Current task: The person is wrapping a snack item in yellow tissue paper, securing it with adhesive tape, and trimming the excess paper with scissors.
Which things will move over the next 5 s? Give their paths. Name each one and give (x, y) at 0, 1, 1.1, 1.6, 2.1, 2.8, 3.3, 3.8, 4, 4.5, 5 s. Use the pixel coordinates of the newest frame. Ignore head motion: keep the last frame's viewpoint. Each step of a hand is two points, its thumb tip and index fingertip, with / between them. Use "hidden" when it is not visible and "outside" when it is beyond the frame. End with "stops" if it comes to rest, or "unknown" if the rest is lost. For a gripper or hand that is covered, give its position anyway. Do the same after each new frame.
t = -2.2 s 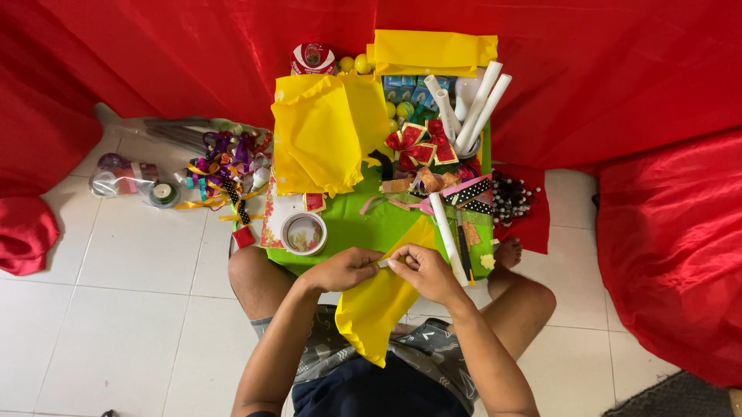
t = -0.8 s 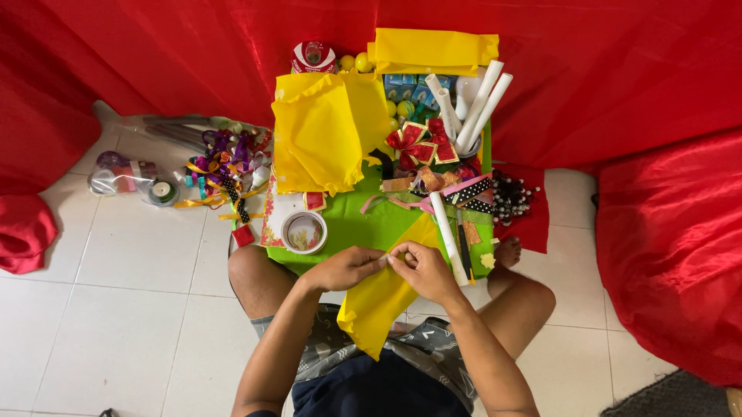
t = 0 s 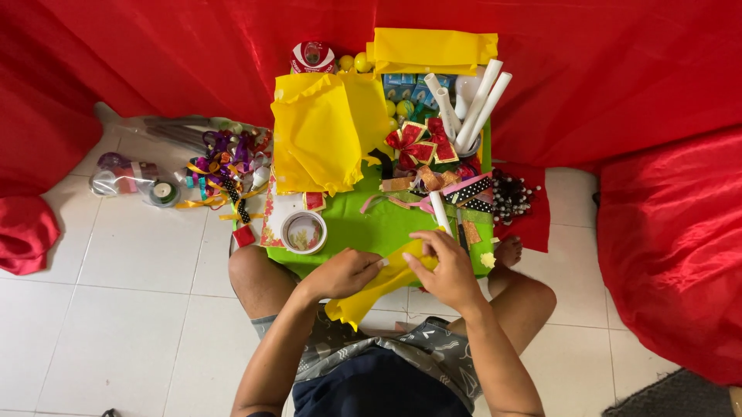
yellow tissue paper sheet: (380, 284) (394, 280) (394, 282) (397, 287) (397, 289) (400, 285) (400, 283) (400, 286) (400, 285) (397, 284) (389, 287)
left hand: (379, 263)/(363, 281) (383, 276)/(376, 285) (383, 278)/(382, 281) (383, 274)/(388, 276) (385, 274)/(379, 284) (392, 278)/(394, 271) (394, 272)/(394, 273) (390, 279)/(391, 263) (389, 272)/(389, 268) (385, 273)/(388, 263) (387, 277)/(385, 261)
right hand: (405, 258)/(408, 237) (396, 275)/(391, 273) (397, 275)/(392, 274) (399, 274)/(398, 273) (401, 266)/(400, 277) (407, 276)/(404, 273) (410, 276)/(405, 273) (414, 274)/(409, 269) (415, 275)/(409, 270) (415, 272)/(410, 267) (395, 283)/(400, 266)

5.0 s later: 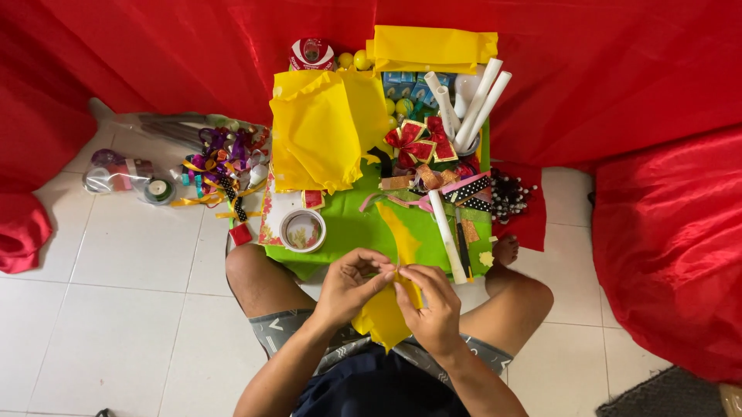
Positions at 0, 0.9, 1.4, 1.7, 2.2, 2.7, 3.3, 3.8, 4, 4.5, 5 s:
yellow tissue paper sheet: (390, 290) (390, 291) (391, 291) (393, 291) (394, 291) (397, 291) (385, 283) (303, 283) (304, 290) (381, 299) (413, 298)
white tube-shaped snack: (448, 236) (448, 236) (448, 236) (448, 236) (448, 236) (448, 236) (448, 236) (448, 236) (448, 236) (448, 238) (485, 241)
small white tape backing strip: hidden hidden hidden hidden hidden (412, 283) (445, 250) (471, 224) (468, 222) (459, 216) (459, 216)
left hand: (388, 279)/(386, 263) (399, 290)/(395, 280) (399, 293)/(397, 282) (399, 292)/(397, 281) (399, 293)/(397, 281) (391, 294)/(389, 277) (363, 287)/(359, 268) (270, 303)/(258, 283) (275, 297)/(263, 279) (370, 298)/(368, 281) (405, 250)/(410, 229)
right hand: (396, 285)/(401, 268) (409, 295)/(405, 286) (411, 292)/(406, 287) (411, 293)/(407, 287) (410, 291)/(408, 287) (416, 287)/(414, 284) (455, 254)/(450, 253) (478, 230)/(477, 229) (486, 230)/(493, 209) (444, 251)/(452, 235) (472, 262)/(463, 263)

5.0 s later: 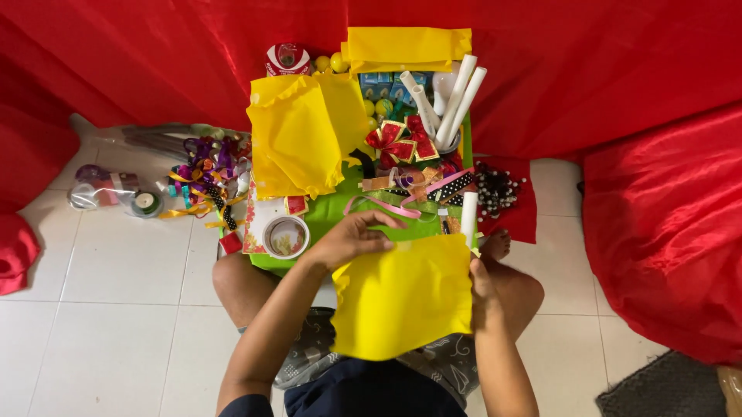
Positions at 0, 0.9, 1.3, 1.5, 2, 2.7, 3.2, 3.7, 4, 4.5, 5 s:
yellow tissue paper sheet: (403, 295) (383, 259) (386, 259) (384, 260) (381, 260) stops
white tube-shaped snack: (467, 235) (440, 226) (425, 227) (400, 253) (397, 259) (385, 240) (381, 235) (387, 233) (386, 227) (379, 220) (371, 227)
left hand: (391, 248)/(396, 227) (338, 221)/(347, 212) (373, 270)/(380, 251) (377, 286)/(368, 251) (357, 261)/(362, 234) (349, 253)/(344, 219) (347, 245)/(351, 234) (353, 238)/(362, 233) (355, 235)/(360, 228) (343, 228)/(351, 217) (312, 211)/(329, 199)
right hand: (462, 257)/(453, 258) (431, 240)/(444, 232) (420, 243)/(426, 236) (415, 262)/(414, 253) (414, 268)/(410, 259) (408, 251)/(399, 241) (407, 247)/(402, 233) (438, 231)/(435, 215) (435, 228)/(431, 216) (416, 232)/(412, 219) (401, 240)/(400, 227)

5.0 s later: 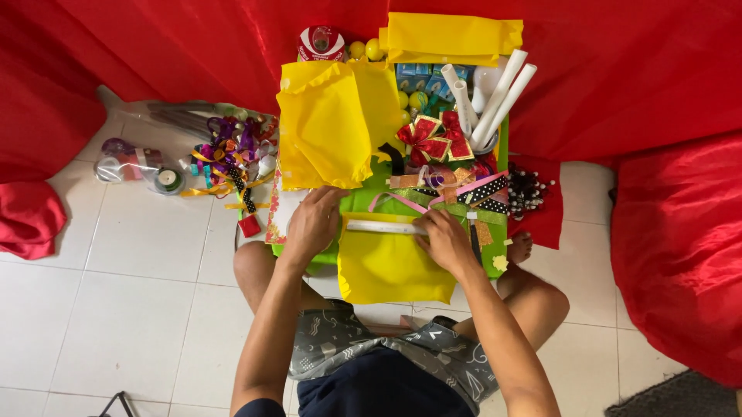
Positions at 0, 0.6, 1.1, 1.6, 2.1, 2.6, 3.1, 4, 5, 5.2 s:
left hand: (331, 207)/(349, 195) (368, 219)/(374, 209) (384, 234)/(386, 220) (389, 232)/(389, 219) (391, 233)/(393, 215) (393, 233)/(395, 220) (394, 232)/(395, 221) (396, 232)/(398, 224) (381, 233)/(384, 224) (380, 231)/(385, 228)
right hand: (419, 238)/(419, 225) (416, 233)/(415, 224) (414, 237)/(416, 222) (413, 237)/(416, 215) (413, 237)/(416, 215) (413, 237)/(414, 222) (412, 236)/(413, 223) (409, 235)/(410, 224) (428, 241)/(434, 223) (441, 247)/(456, 225)

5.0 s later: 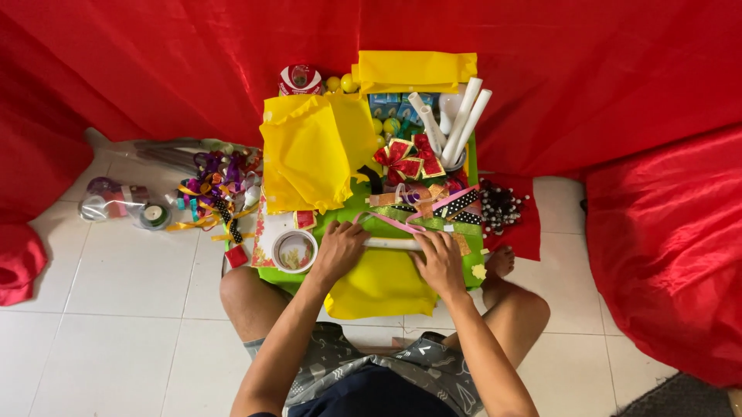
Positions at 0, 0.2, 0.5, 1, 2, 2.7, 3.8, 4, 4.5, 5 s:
yellow tissue paper sheet: (381, 280) (379, 279) (387, 274) (426, 245) (399, 249) (389, 254) stops
white tube-shaped snack: (386, 243) (382, 244) (395, 253) (400, 228) (356, 237) (354, 238) (355, 239) stops
left hand: (364, 247)/(367, 238) (363, 242)/(367, 239) (363, 247)/(372, 245) (373, 245)/(369, 228) (357, 258)/(348, 249) (350, 256)/(343, 244) (352, 255)/(347, 246) stops
right hand: (409, 252)/(414, 234) (422, 256)/(434, 234) (431, 270)/(458, 232) (472, 273)/(471, 265) (424, 275)/(423, 294) (401, 286)/(419, 272) (401, 288)/(416, 272) stops

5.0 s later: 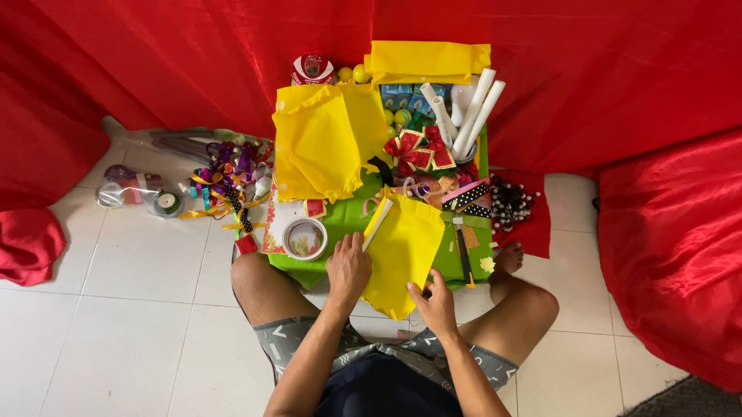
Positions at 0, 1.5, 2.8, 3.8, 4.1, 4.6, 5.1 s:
yellow tissue paper sheet: (400, 250) (400, 250) (392, 273) (399, 259) (404, 258) (397, 245) (398, 244)
white tube-shaped snack: (369, 236) (364, 239) (366, 254) (362, 266) (365, 266) (360, 250) (359, 251)
left hand: (363, 254)/(360, 243) (364, 259)/(358, 240) (362, 273)/(371, 257) (369, 269)/(365, 257) (372, 272)/(366, 264) (367, 256)/(354, 249) (363, 255)/(358, 250)
right hand: (410, 284)/(422, 268) (417, 284)/(426, 271) (404, 209)/(398, 205) (420, 241)/(428, 220) (431, 244)/(440, 226) (425, 234)/(432, 220) (422, 247)/(439, 224)

